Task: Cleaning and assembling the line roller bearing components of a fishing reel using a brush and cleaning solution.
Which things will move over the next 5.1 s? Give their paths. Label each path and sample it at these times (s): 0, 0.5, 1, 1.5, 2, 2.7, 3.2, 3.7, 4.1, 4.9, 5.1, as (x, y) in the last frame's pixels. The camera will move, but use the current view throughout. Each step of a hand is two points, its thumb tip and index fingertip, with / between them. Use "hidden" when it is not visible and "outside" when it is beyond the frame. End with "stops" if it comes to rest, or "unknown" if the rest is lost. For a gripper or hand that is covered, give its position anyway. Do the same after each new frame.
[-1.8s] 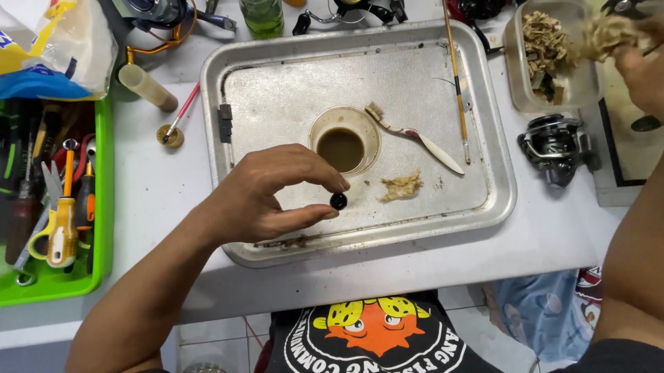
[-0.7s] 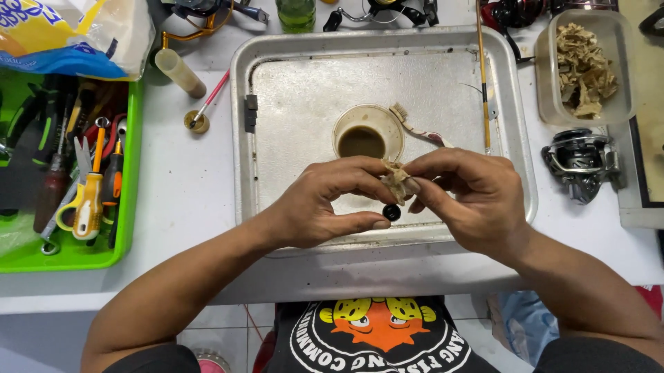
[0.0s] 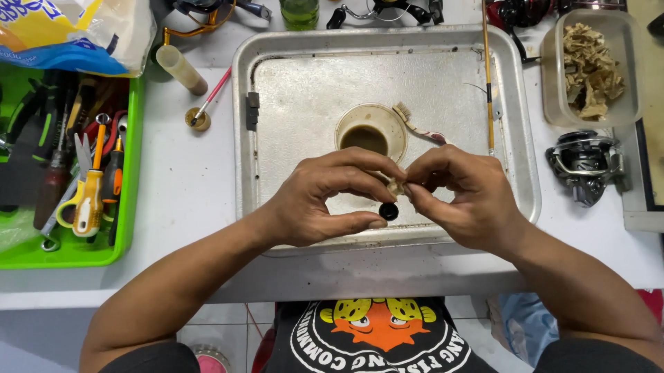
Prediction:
small black cylindrical reel part: (388, 211) (372, 192) (362, 176) (362, 191) (367, 204) (368, 197) (367, 177) (367, 185) (368, 202) (362, 182) (372, 188)
small stained tissue scrap: (395, 185) (389, 173) (370, 161) (369, 167) (379, 166) (375, 163) (375, 190) (369, 180) (376, 176) (373, 178) (360, 186)
left hand: (384, 222)/(393, 198) (371, 205)/(375, 182) (359, 189)/(365, 167) (360, 205)/(367, 183) (365, 214)/(374, 190) (368, 209)/(373, 188) (369, 192)/(364, 174) (370, 201)/(363, 179) (372, 216)/(366, 195) (368, 199)/(356, 181) (377, 203)/(369, 181)
right hand: (405, 192)/(407, 180) (417, 187)/(409, 179) (406, 225)/(385, 221) (394, 180)/(392, 166) (386, 186)/(390, 169) (400, 177)/(394, 166) (390, 194)/(385, 182) (389, 185)/(390, 174) (394, 180)/(392, 166) (392, 184)/(394, 174) (378, 195)/(379, 184)

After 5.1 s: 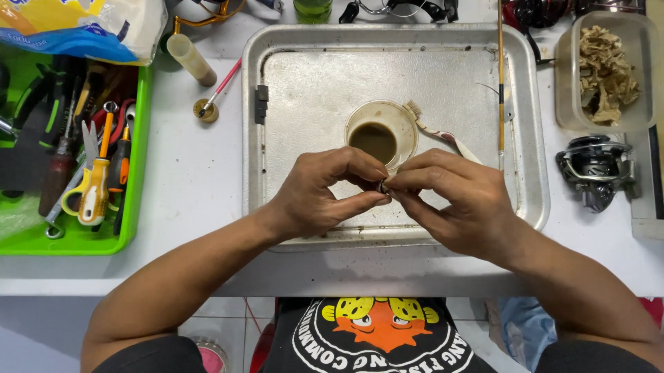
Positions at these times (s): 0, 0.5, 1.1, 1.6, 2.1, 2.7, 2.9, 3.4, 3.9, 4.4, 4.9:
small black cylindrical reel part: (383, 188) (380, 190) (380, 184) (386, 198) (381, 189) (378, 182) (379, 185) (385, 207) (371, 176) (374, 181) (383, 191)
small stained tissue scrap: (388, 184) (389, 188) (391, 180) (392, 184) (393, 188) hidden hidden hidden (406, 183) (408, 176) (389, 186)
left hand: (387, 202)/(380, 180) (381, 205)/(378, 184) (381, 201)/(377, 183) (391, 211)/(375, 199) (381, 201)/(376, 187) (382, 194)/(378, 180) (381, 199)/(378, 182) (390, 212)/(380, 207) (368, 184)/(368, 169) (367, 190)/(371, 169) (382, 202)/(379, 186)
right hand: (389, 194)/(391, 183) (398, 201)/(391, 190) (396, 195)/(395, 185) (389, 200)/(396, 196) (405, 195)/(396, 187) (389, 184)/(387, 183) (393, 183)/(391, 187) (390, 203)/(384, 210) (414, 185)/(408, 190) (415, 184)/(412, 180) (393, 186)/(400, 184)

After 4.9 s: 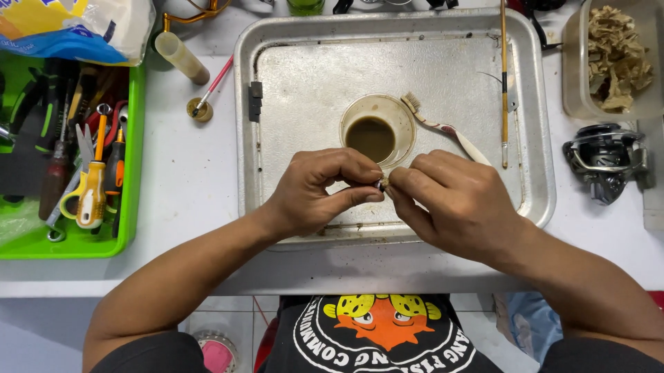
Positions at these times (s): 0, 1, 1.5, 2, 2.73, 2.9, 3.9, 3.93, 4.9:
small black cylindrical reel part: (380, 186) (366, 157) (340, 133) hidden hidden hidden hidden hidden hidden
small stained tissue scrap: (385, 182) (428, 134) (431, 125) (411, 140) (406, 150) (409, 150) (372, 124) (371, 125) (396, 142)
left hand: (379, 198)/(375, 182) (356, 167)/(365, 146) (334, 130)/(345, 123) (411, 156)/(397, 152) (409, 164)/(399, 152) (400, 153)/(399, 155) (366, 114)/(368, 135) (365, 112)/(365, 137) (399, 154)/(393, 141)
right hand: (390, 182)/(396, 179) (436, 145)/(431, 135) (437, 129)/(425, 116) (419, 145)/(413, 130) (413, 154)/(415, 148) (415, 151)/(417, 146) (602, 37)/(596, 33) (630, 22)/(620, 24) (405, 153)/(405, 134)

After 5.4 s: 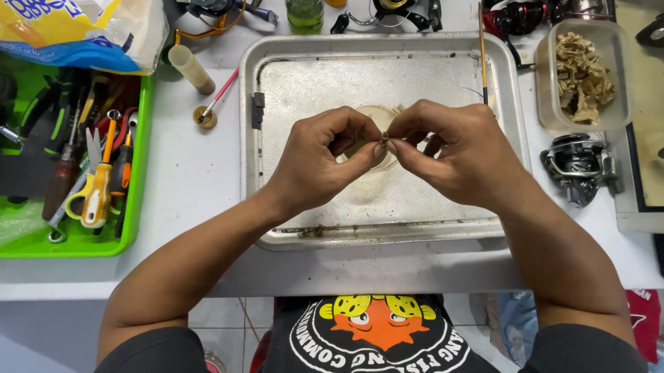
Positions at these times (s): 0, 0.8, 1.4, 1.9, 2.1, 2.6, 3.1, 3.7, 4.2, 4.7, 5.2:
small stained tissue scrap: (384, 140) (385, 138) (389, 143) (394, 152) (393, 153) (397, 157) (397, 154) (392, 153) (390, 153) (383, 157) (389, 160)
left hand: (384, 149)/(377, 144) (387, 152)/(376, 147) (385, 155)/(379, 153) (390, 157)/(399, 159) (393, 159)/(391, 167) (393, 160)/(400, 167) (390, 161)/(392, 167) (384, 152)/(391, 160) (384, 151)/(388, 152) (348, 156)/(377, 106) (365, 171)/(387, 105)
right hand: (390, 148)/(390, 138) (393, 142)/(393, 139) (393, 148)/(396, 138) (397, 154)/(398, 139) (392, 158)/(399, 145) (394, 163)/(397, 148) (394, 166)/(393, 146) (388, 164)/(388, 146) (388, 159)/(393, 145) (384, 158)/(391, 152) (373, 169)/(379, 166)

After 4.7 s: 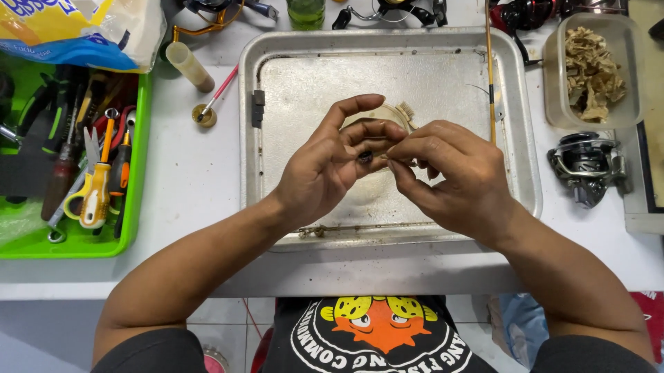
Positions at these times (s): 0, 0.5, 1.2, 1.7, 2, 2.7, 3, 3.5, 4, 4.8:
small black cylindrical reel part: (365, 157) (370, 165) (394, 166) (397, 168) (397, 164) (395, 166) (393, 160) (399, 167) (397, 177) (398, 175)
small stained tissue scrap: (386, 157) (392, 161) (401, 168) hidden hidden hidden hidden hidden (402, 165) hidden
left hand: (350, 157)/(380, 105) (367, 173)/(391, 105) (387, 178)/(389, 157) (392, 178)/(395, 159) (391, 174)/(393, 157) (391, 175)/(393, 160) (389, 168)/(392, 154) (396, 177)/(403, 161) (393, 180)/(403, 170) (395, 176)/(395, 169)
right hand: (387, 159)/(394, 153) (376, 170)/(381, 168) (402, 174)/(405, 169) (405, 164)/(409, 157) (405, 165)/(406, 157) (401, 159)/(407, 162) (400, 158)/(404, 152) (410, 154)/(411, 162) (401, 170)/(408, 170) (400, 167)/(405, 169)

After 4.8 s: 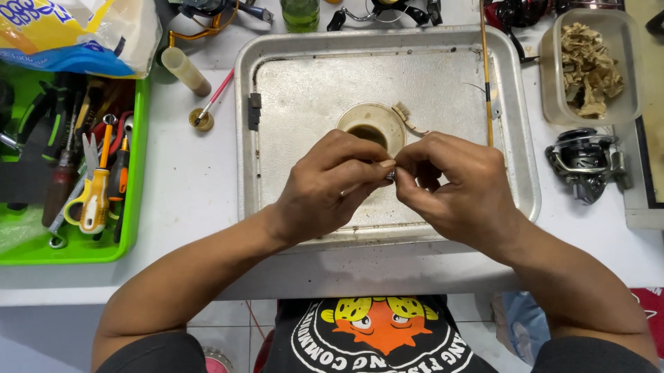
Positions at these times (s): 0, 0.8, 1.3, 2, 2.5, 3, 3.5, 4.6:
small black cylindrical reel part: (391, 175) (392, 164) (390, 166) (387, 168) (386, 158) (387, 162) (388, 163) hidden
left hand: (388, 176)/(388, 169) (383, 176)/(382, 158) (387, 181)/(391, 173) (383, 178)/(382, 154) (379, 164)/(385, 141) (383, 174)/(384, 158) stops
right hand: (394, 167)/(399, 169) (394, 154)/(400, 152) (392, 167)/(397, 164) (393, 162)/(395, 158) (395, 155)/(396, 148) (392, 156)/(399, 156) (389, 159)/(394, 154) (385, 158)/(388, 156)

